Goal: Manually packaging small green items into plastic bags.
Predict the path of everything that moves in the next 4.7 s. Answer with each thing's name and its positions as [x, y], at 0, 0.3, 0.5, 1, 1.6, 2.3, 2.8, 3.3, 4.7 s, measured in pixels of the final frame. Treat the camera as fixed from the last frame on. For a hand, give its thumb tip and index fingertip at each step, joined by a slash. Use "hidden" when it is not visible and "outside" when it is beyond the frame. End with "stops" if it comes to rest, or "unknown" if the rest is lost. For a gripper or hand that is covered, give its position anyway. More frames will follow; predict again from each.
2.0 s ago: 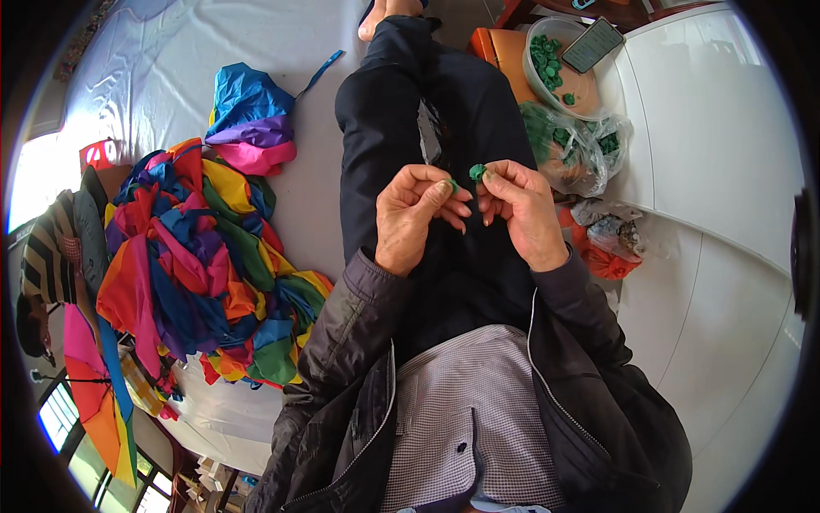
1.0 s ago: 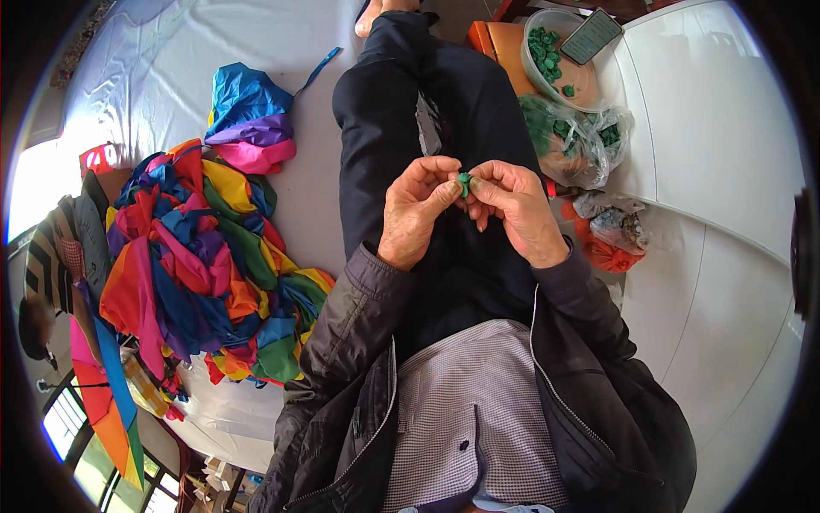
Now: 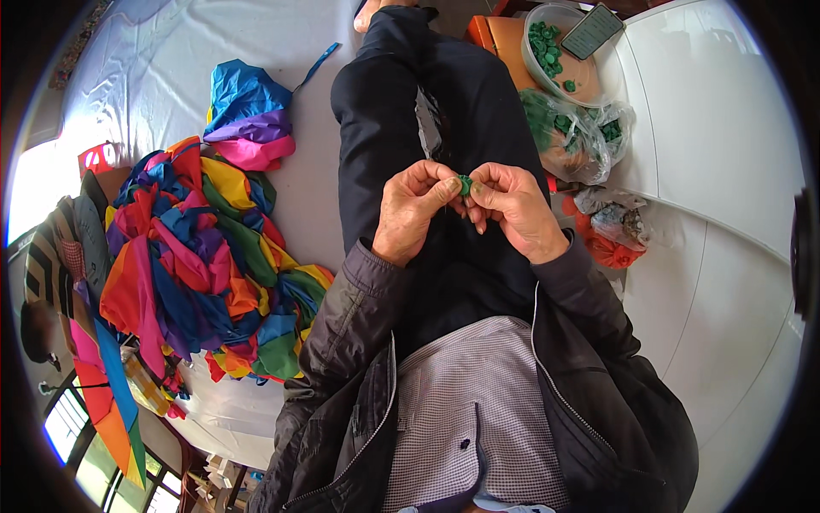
small green button: [465, 185] [461, 185] [460, 184] [458, 179] [466, 175] [582, 112] hidden hidden hidden
left hand: [453, 178]/[455, 180] [451, 178]/[457, 180] [448, 178]/[453, 179] [451, 178]/[454, 180] [458, 176]/[460, 174] [447, 169]/[455, 169] [441, 167]/[451, 168] [445, 166]/[456, 165] [473, 193]/[478, 171]
right hand: [472, 184]/[471, 189] [469, 187]/[470, 191] [471, 183]/[468, 187] [466, 182]/[461, 180] [471, 176]/[472, 174] [587, 112]/[584, 107] [605, 97]/[602, 89] [552, 136]/[552, 128] [482, 190]/[482, 187]

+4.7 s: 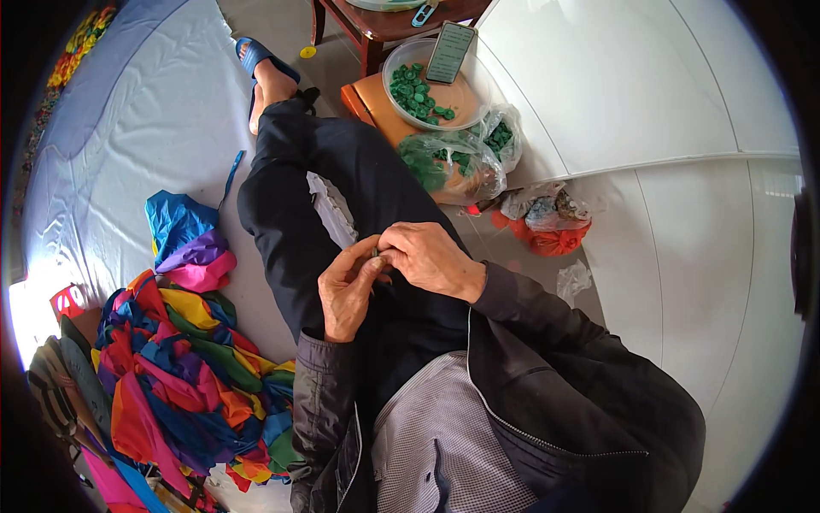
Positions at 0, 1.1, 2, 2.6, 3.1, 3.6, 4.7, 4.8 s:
small green button: hidden hidden [490, 153] [366, 234] [361, 239] [364, 242] [354, 245] [355, 244]
left hand: [380, 258]/[378, 236] [344, 248]/[353, 242] [351, 246]/[360, 242] [362, 240]/[369, 234] [354, 244]/[367, 239] [359, 246]/[368, 242] [350, 249]/[367, 254] [349, 248]/[366, 254]
right hand: [387, 252]/[387, 249] [495, 147]/[492, 139] [492, 155]/[492, 152] [376, 240]/[377, 239] [370, 246]/[376, 237] [373, 238]/[377, 236] [365, 249]/[370, 246] [365, 250]/[368, 245]

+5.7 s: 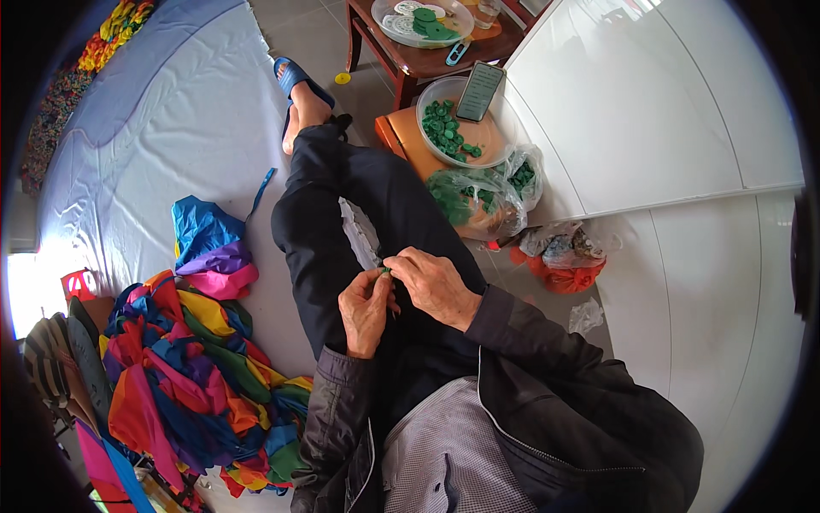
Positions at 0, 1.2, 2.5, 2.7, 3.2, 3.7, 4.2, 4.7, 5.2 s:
right hand: [396, 274]/[394, 264] [393, 270]/[393, 269] [392, 274]/[393, 273] [392, 274]/[393, 273] [392, 273]/[396, 274] [396, 259]/[395, 262] stops

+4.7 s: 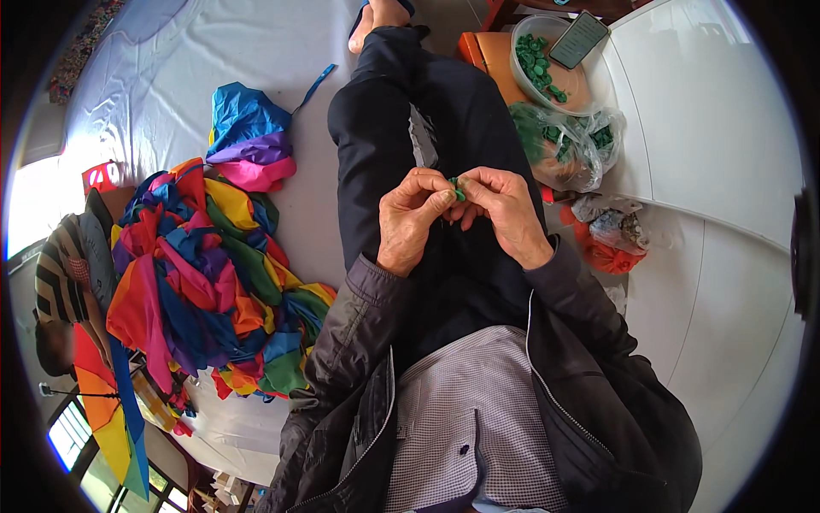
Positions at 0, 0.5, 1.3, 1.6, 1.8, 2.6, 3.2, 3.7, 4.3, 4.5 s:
left hand: [450, 193]/[450, 193] [447, 190]/[447, 190] [439, 191]/[445, 190] [438, 191]/[440, 188] stops

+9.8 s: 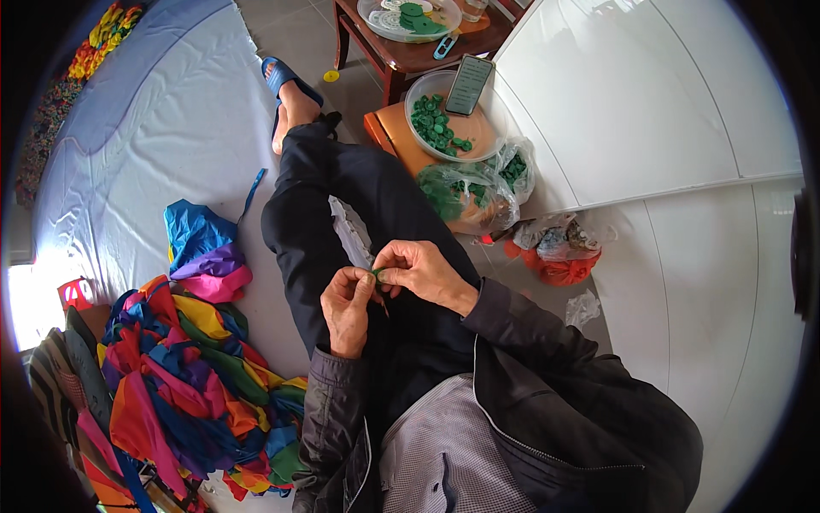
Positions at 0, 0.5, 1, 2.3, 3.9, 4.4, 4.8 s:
right hand: [380, 274]/[378, 270] [383, 269]/[382, 264] [381, 270]/[380, 265] [381, 268]/[378, 265] [475, 128]/[468, 123] [509, 198]/[504, 190] [522, 169]/[519, 165]

